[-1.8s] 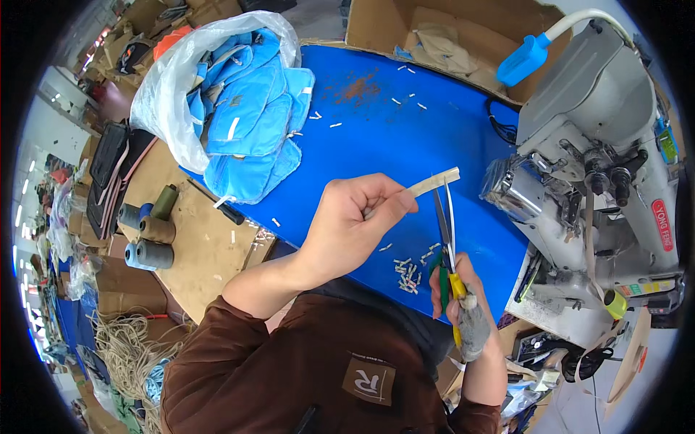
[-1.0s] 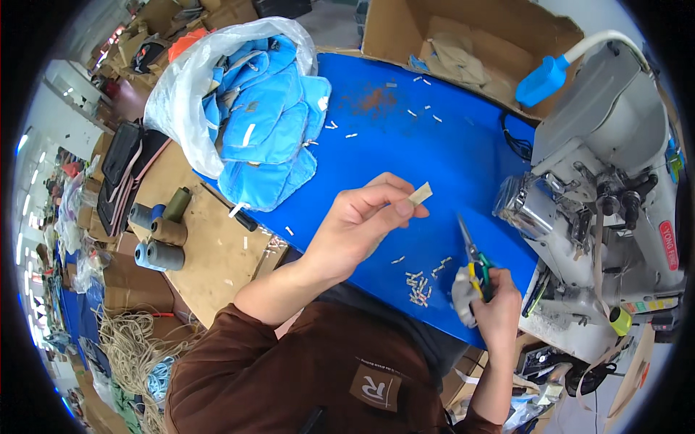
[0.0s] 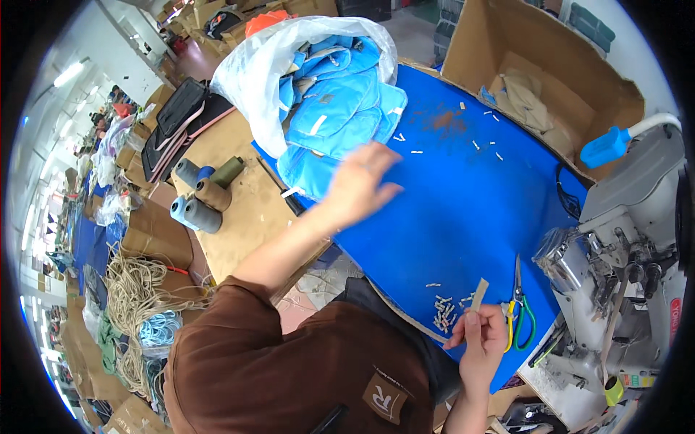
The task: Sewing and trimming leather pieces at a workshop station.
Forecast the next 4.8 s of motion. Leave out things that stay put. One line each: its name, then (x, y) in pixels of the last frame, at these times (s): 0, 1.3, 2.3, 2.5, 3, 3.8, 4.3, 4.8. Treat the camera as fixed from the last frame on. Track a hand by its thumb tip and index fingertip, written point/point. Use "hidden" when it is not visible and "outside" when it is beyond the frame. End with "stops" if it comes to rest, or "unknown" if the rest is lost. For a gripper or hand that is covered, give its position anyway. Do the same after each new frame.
long beige piping strip: (476, 304) (472, 326) (483, 350) (487, 351) (490, 348) (508, 345) (506, 321) (514, 306)
beige fabric panel: hidden (422, 248) (493, 313) (496, 317) (495, 319) (499, 276) (523, 264) (528, 262)
left hand: (395, 185)/(400, 158) (468, 249)/(483, 232) (504, 287)/(517, 284) (506, 293)/(511, 291) (500, 310)/(509, 302) (531, 262)/(536, 260) (555, 229)/(554, 221) (564, 217)/(579, 222)
right hand: (470, 313)/(467, 314) (471, 330)/(474, 330) (504, 323)/(510, 325) (508, 328)/(514, 330) (510, 329)/(520, 337) (525, 298)/(523, 301) (550, 265)/(542, 269) (556, 256)/(544, 263)

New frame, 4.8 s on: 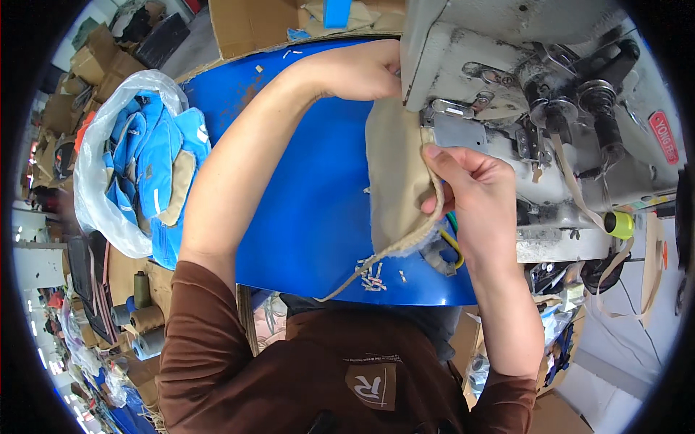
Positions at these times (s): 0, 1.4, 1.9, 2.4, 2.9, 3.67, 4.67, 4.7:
long beige piping strip: (418, 235) (399, 248) (382, 227) (367, 217) (372, 222) (378, 224) (393, 237) (393, 237)
beige fabric panel: (400, 179) (407, 149) (405, 138) (399, 127) (389, 125) (392, 185) (388, 133) (387, 133)
left hand: (409, 98)/(438, 87) (407, 211)/(432, 194) (409, 184)/(417, 163) (407, 166)/(409, 145) (396, 171)/(415, 160) (410, 188)/(412, 163) (409, 197)/(423, 180) (410, 194)/(425, 177)
right hand: (428, 149)/(419, 167) (419, 192)/(415, 189) (396, 180)/(401, 184) (380, 177)/(385, 188) (391, 177)/(396, 184) (416, 176)/(410, 187) (423, 174)/(413, 178) (423, 172)/(413, 175)

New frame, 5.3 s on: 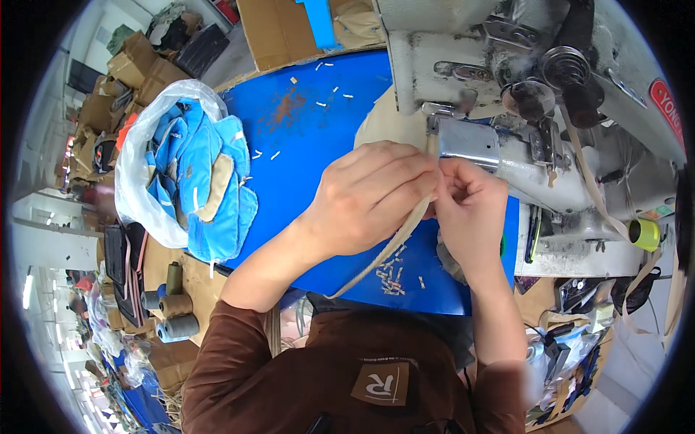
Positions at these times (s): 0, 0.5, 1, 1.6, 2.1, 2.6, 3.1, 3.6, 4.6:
long beige piping strip: (404, 231) (386, 228) (397, 231) (393, 224) (400, 228) (406, 242) (405, 247) (407, 246) (404, 333)
beige fabric panel: (393, 130) (397, 130) (402, 133) (394, 231) (418, 223) (417, 199) (401, 141) (410, 143) (388, 194)
left hand: (420, 192)/(431, 176) (411, 186)/(419, 170) (410, 188)/(428, 173) (421, 187)/(424, 169) (417, 205)/(418, 182) (424, 211)/(434, 190) (422, 210)/(431, 190) (426, 213)/(432, 194) (381, 370)/(376, 368)
right hand: (424, 172)/(425, 178) (405, 187)/(411, 191) (419, 179)/(421, 184) (423, 187)/(424, 193) (434, 180)/(437, 187) (432, 197)/(434, 209) (434, 189)/(436, 196) (436, 180)/(434, 183) (422, 286)/(400, 301)

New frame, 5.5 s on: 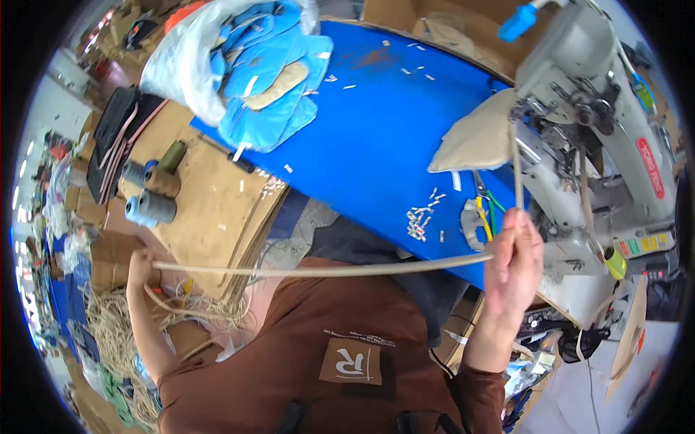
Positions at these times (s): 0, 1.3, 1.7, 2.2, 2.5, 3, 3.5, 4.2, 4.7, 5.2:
long beige piping strip: (380, 269) (461, 159) (454, 184) (465, 182) (466, 170) (460, 167) (452, 163) (455, 164) (458, 165) (463, 167)
beige fabric panel: (478, 138) (500, 145) (497, 130) (496, 122) (500, 115) (501, 117) (496, 113) (491, 103) (489, 109) (483, 131)
left hand: (155, 253)/(153, 262) (487, 142)/(493, 134) (477, 164)/(495, 154) (483, 159)/(501, 153) (488, 148)/(503, 140) (488, 148)/(503, 139) (480, 141)/(496, 134) (484, 141)/(497, 132) (484, 144)/(499, 136) (487, 149)/(502, 137)
right hand: (526, 212)/(507, 221) (489, 174)/(499, 176) (485, 164)/(483, 169) (483, 160)/(482, 163) (488, 149)/(486, 151) (476, 146)/(479, 153) (469, 147)/(473, 153) (479, 147)/(481, 154) (481, 148)/(479, 156) (497, 150)/(489, 152)

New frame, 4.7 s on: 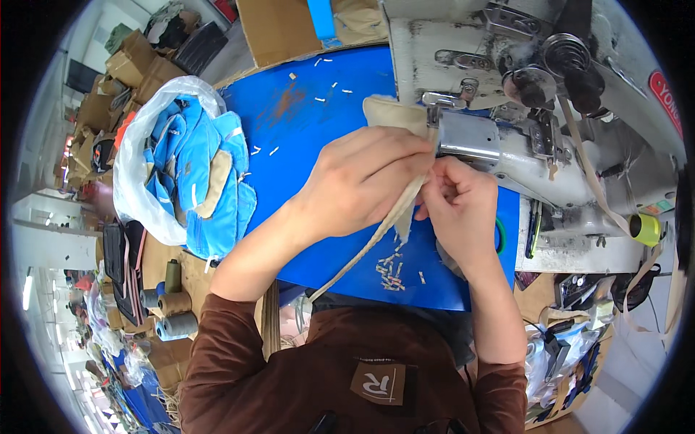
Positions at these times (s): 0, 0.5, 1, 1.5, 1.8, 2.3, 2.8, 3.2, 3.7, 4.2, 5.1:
long beige piping strip: (391, 218) (398, 219) (400, 230) (401, 226) (407, 232) (404, 227) (396, 230) (382, 258) (397, 233) (386, 242) (384, 224)
beige fabric panel: (400, 124) (404, 162) (402, 139) (394, 132) (395, 128) (395, 125) (382, 129) (388, 134) (386, 130) (380, 133) (394, 189)
left hand: (414, 175)/(425, 159) (421, 179)/(431, 157) (419, 187)/(429, 171) (415, 188)/(429, 167) (424, 192)/(440, 174) (422, 184)/(435, 169) (416, 191)/(426, 173) (421, 202)/(435, 181) (410, 187)/(429, 171) (414, 191)/(427, 172) (417, 174)/(424, 159)
right hand: (420, 173)/(421, 183) (440, 166)/(429, 176) (427, 190)/(430, 201) (433, 167)/(429, 173) (435, 175)/(431, 183) (431, 169)/(423, 173) (416, 176)/(411, 179) (428, 182)/(429, 180) (420, 180)/(421, 179) (424, 185)/(430, 190) (425, 177)/(425, 186)

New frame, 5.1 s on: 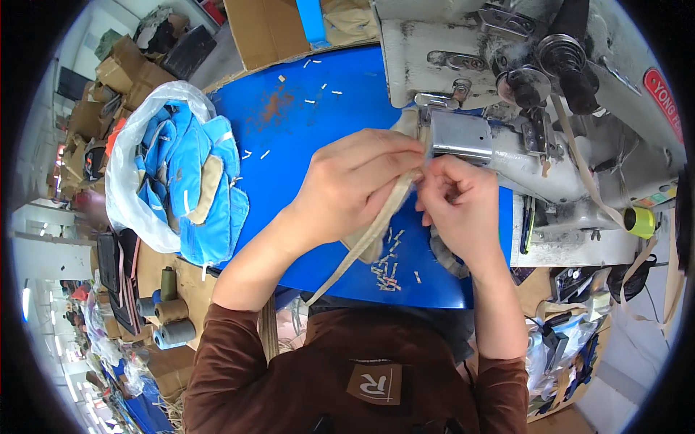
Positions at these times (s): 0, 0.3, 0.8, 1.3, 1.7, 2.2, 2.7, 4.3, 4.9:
scissors with green and yellow handles: (445, 252) (445, 252) (445, 252) (445, 252) (445, 252) (466, 246) (485, 241) (461, 269) (459, 265)
long beige piping strip: (377, 226) (382, 221) (385, 227) (383, 227) (394, 230) (434, 178) (427, 187) (362, 249) (365, 256)
beige fabric panel: (386, 190) (394, 221) (398, 225) (399, 227) (406, 227) (408, 156) (406, 163) (421, 196) (416, 200)
left hand: (408, 174)/(415, 159) (410, 174)/(418, 156) (409, 175)/(421, 159) (408, 176)/(417, 157) (416, 186)/(428, 163) (427, 192)/(424, 183) (421, 192)/(432, 210) (430, 160)/(430, 177) (429, 162)/(429, 179)
right hand: (416, 177)/(417, 186) (420, 167)/(419, 176) (423, 166)/(419, 176) (407, 201)/(411, 191) (417, 182)/(415, 169) (431, 205)/(432, 185) (488, 258)/(491, 228) (480, 297)/(444, 281) (484, 278)/(441, 293)

